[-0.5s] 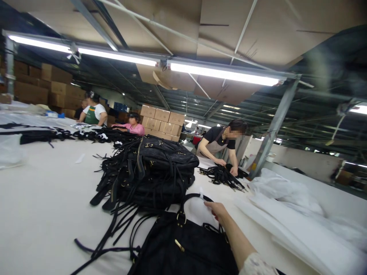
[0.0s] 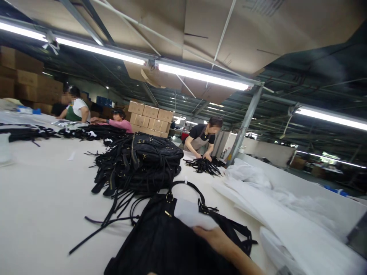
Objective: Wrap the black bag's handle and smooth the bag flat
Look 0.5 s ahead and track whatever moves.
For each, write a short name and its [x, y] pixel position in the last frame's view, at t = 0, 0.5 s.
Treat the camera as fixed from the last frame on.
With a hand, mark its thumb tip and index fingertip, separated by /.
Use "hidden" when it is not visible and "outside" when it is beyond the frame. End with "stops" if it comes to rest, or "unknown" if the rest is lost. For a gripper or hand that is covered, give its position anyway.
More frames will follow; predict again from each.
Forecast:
white wrapping paper strip: [192, 215] [189, 254]
right hand: [194, 228]/[192, 226] outside/[185, 274]

